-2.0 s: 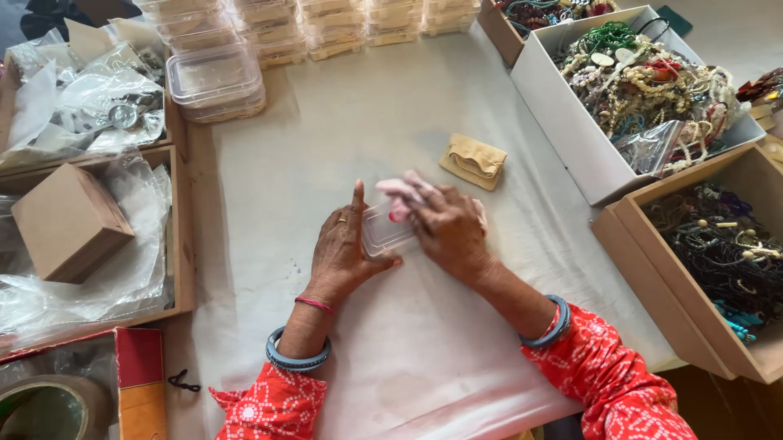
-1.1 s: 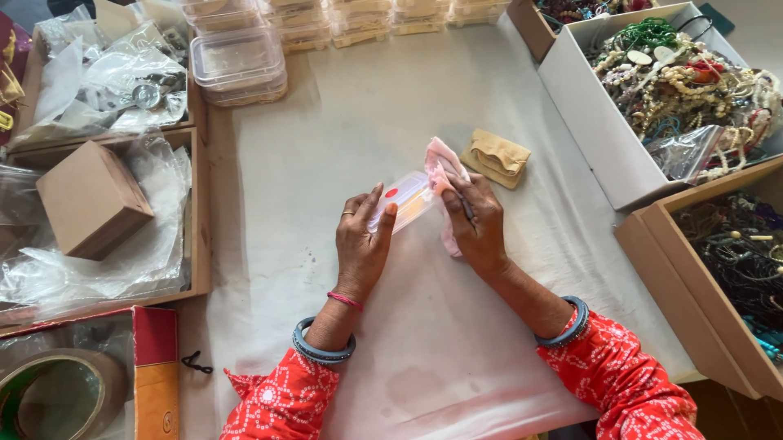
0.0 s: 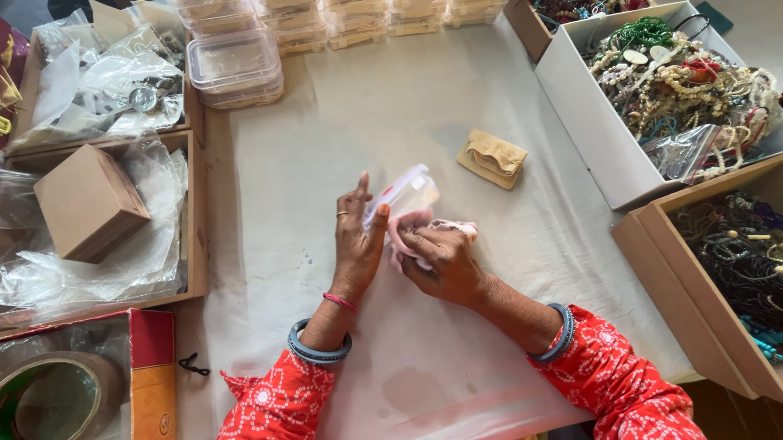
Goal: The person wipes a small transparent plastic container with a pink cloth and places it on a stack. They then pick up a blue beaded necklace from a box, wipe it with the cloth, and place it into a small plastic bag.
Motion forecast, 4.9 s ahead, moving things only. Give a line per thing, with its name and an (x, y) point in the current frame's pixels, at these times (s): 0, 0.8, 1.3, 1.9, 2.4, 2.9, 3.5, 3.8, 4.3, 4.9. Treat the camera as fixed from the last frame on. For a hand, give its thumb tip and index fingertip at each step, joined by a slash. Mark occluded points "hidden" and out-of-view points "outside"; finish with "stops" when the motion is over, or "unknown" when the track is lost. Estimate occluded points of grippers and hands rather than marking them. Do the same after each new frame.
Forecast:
small clear plastic box with red sticker: (404, 199) (402, 203) (404, 217) (415, 217) (419, 220) (426, 221) (425, 220) (411, 208) (403, 203) (411, 219)
pink cloth: (422, 231) (453, 223) (417, 192) (450, 185) (453, 182) (454, 176) (471, 169) (452, 183) (450, 186) (426, 215)
left hand: (388, 208)/(365, 173) (414, 239)/(360, 166) (415, 258)/(373, 167) (416, 259)/(388, 175) (421, 252)/(409, 203) (434, 250)/(408, 217) (433, 247)/(413, 203) (393, 216)/(392, 190) (387, 209)/(382, 177) (403, 220)/(397, 181)
right hand: (406, 250)/(397, 222) (456, 249)/(446, 205) (417, 216)/(421, 191) (439, 202)/(452, 186) (445, 193)/(451, 184) (449, 190)/(454, 183) (464, 180)/(465, 175) (443, 197)/(448, 179) (430, 205)/(440, 185) (421, 226)/(427, 185)

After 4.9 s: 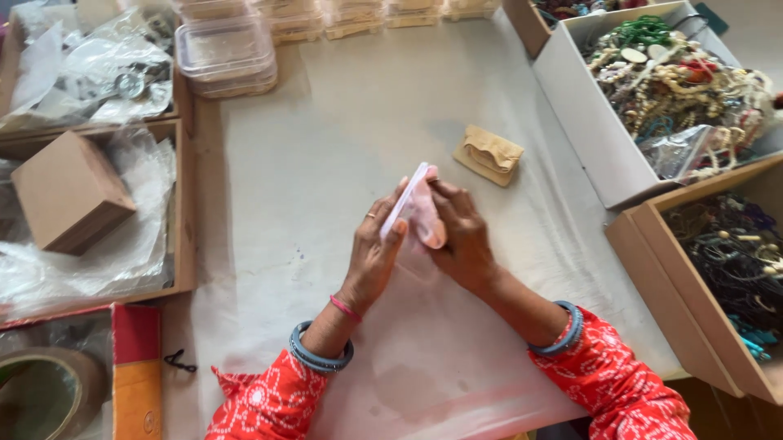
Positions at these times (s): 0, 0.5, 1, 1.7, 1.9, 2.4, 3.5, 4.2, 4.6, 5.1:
small clear plastic box with red sticker: (411, 218) (419, 223) (420, 227) (393, 218) (394, 223) (409, 203) (412, 211) (393, 208) (417, 215) (374, 201)
pink cloth: (426, 214) (431, 223) (427, 232) (416, 236) (414, 245) (404, 252) (421, 240) (412, 228) (428, 219) (459, 198)
left hand: (403, 218)/(397, 179) (412, 233)/(406, 180) (421, 239)/(416, 185) (369, 205)/(370, 169) (368, 204)/(368, 169) (396, 218)/(400, 184) (398, 218)/(410, 209) (378, 214)/(388, 196) (405, 223)/(408, 203) (332, 189)/(373, 184)
right hand: (420, 224)/(428, 183) (423, 225)/(422, 191) (421, 232)/(426, 196) (400, 256)/(411, 214) (398, 264)/(401, 227) (391, 270)/(388, 237) (434, 264)/(411, 242) (420, 259)/(399, 228) (425, 265)/(420, 225) (472, 213)/(459, 191)

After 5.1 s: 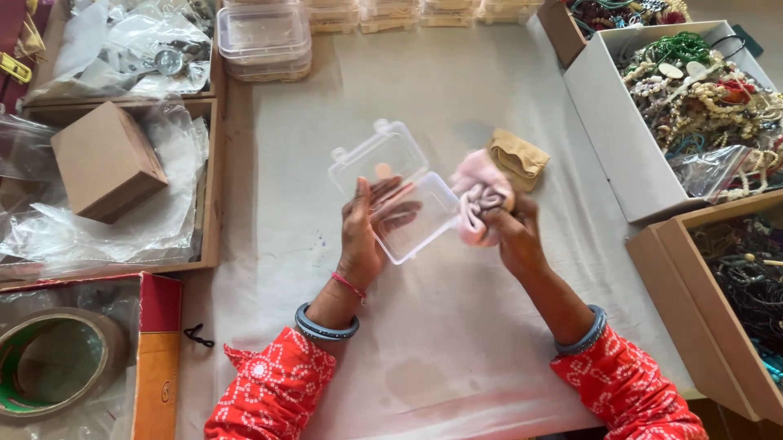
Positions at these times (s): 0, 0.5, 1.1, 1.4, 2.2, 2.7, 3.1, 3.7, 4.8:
small clear plastic box with red sticker: (395, 193) (377, 190) (371, 188) (377, 179) (421, 188) (447, 215) (450, 211) (409, 194) (409, 208)
pink cloth: (480, 196) (461, 212) (411, 252) (399, 246) (456, 217) (505, 199) (482, 209) (461, 245) (420, 185)
left hand: (356, 177)/(394, 176) (336, 181)/(377, 173) (328, 187)/(362, 172) (351, 188)/(404, 187) (409, 205)/(423, 192) (434, 224)/(444, 228) (435, 223)/(438, 208) (403, 225)/(389, 164) (411, 245)/(384, 153)
right hand: (492, 212)/(481, 189) (466, 228)/(460, 204) (412, 271)/(405, 230) (409, 275)/(391, 243) (459, 221)/(462, 186) (515, 211)/(504, 190) (499, 197)/(480, 186) (465, 280)/(445, 228) (416, 209)/(417, 175)

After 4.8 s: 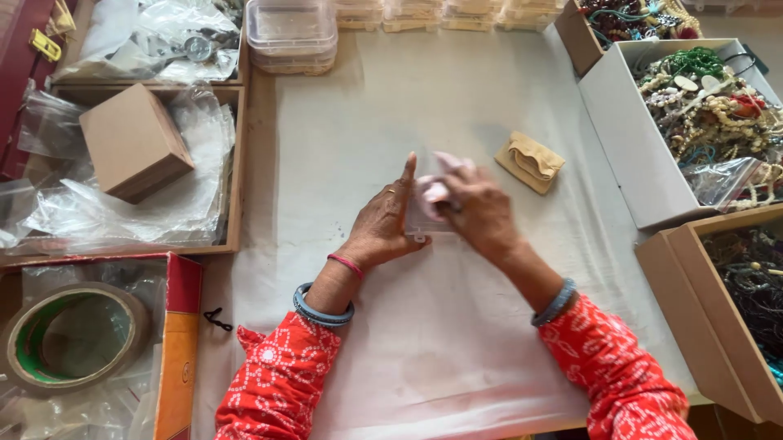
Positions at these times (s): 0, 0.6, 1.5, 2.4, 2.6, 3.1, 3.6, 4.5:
small clear plastic box with red sticker: (428, 208) (434, 208) (458, 199) (465, 207) (472, 203) (461, 209) (455, 204) (476, 208)
pink cloth: (439, 186) (496, 198) (461, 219) (458, 226) (453, 237) (470, 211) (466, 201) (477, 211)
left hand: (427, 245)/(408, 152) (431, 215)/(419, 173) (437, 205)/(457, 197) (446, 209)/(457, 188) (442, 203)/(457, 181) (443, 203)/(454, 181) (456, 214)/(432, 158) (468, 221)/(474, 186)
right hand: (434, 209)/(437, 177) (496, 196)/(495, 191) (452, 229)/(455, 204) (449, 239)/(455, 222) (440, 248)/(438, 221) (461, 223)/(468, 206) (459, 221)/(463, 191) (449, 236)/(453, 217)

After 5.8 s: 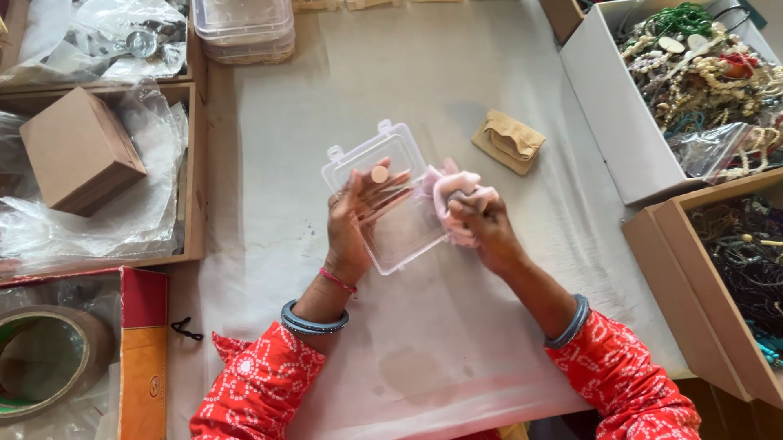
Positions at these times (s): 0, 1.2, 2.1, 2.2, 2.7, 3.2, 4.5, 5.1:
small clear plastic box with red sticker: (391, 198) (398, 201) (393, 185) (401, 188) (416, 191) (406, 194) (415, 200) (434, 204)
pink cloth: (460, 202) (472, 205) (473, 199) (462, 207) (454, 212) (513, 158) (409, 182) (542, 192)
left hand: (349, 170)/(385, 160) (372, 171)/(395, 179) (374, 190)/(382, 172) (384, 196)/(394, 179) (393, 205)/(411, 204) (387, 182)/(389, 170) (410, 222)/(390, 152) (406, 209)/(403, 171)
right hand: (461, 198)/(451, 193) (467, 204)/(451, 203) (444, 215)/(460, 190) (429, 230)/(444, 208) (426, 236)/(422, 215) (498, 164)/(506, 153) (409, 203)/(402, 183) (522, 206)/(543, 181)

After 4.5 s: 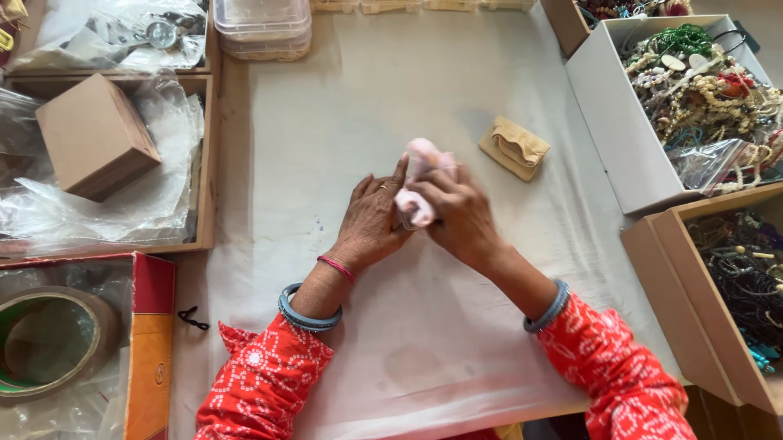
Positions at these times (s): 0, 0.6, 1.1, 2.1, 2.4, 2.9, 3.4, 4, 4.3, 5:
small clear plastic box with red sticker: (422, 202) (441, 206) (397, 188) (396, 184) (392, 180) (399, 184) (409, 188) stops
pink cloth: (421, 183) (549, 199) (571, 232) stops
small tan pouch: (514, 148) (514, 148) (514, 148) (459, 170) (419, 195) (401, 206) (403, 199) stops
left hand: (416, 224)/(400, 154) (413, 210)/(412, 173) (364, 162)/(376, 163) (357, 162)/(358, 146) (357, 163)/(360, 148) (363, 165)/(365, 149) (386, 211)/(364, 131) (385, 207)/(364, 136) (376, 203)/(363, 138) (376, 201)/(372, 145)
right hand: (417, 205)/(412, 184) (527, 212)/(547, 189) (539, 131)/(541, 125) (471, 176)/(477, 149) (431, 199)/(433, 170) (412, 206)/(407, 183) (409, 203)/(418, 180) (421, 200)/(423, 190) (426, 198)/(414, 185) (442, 198)/(436, 192)

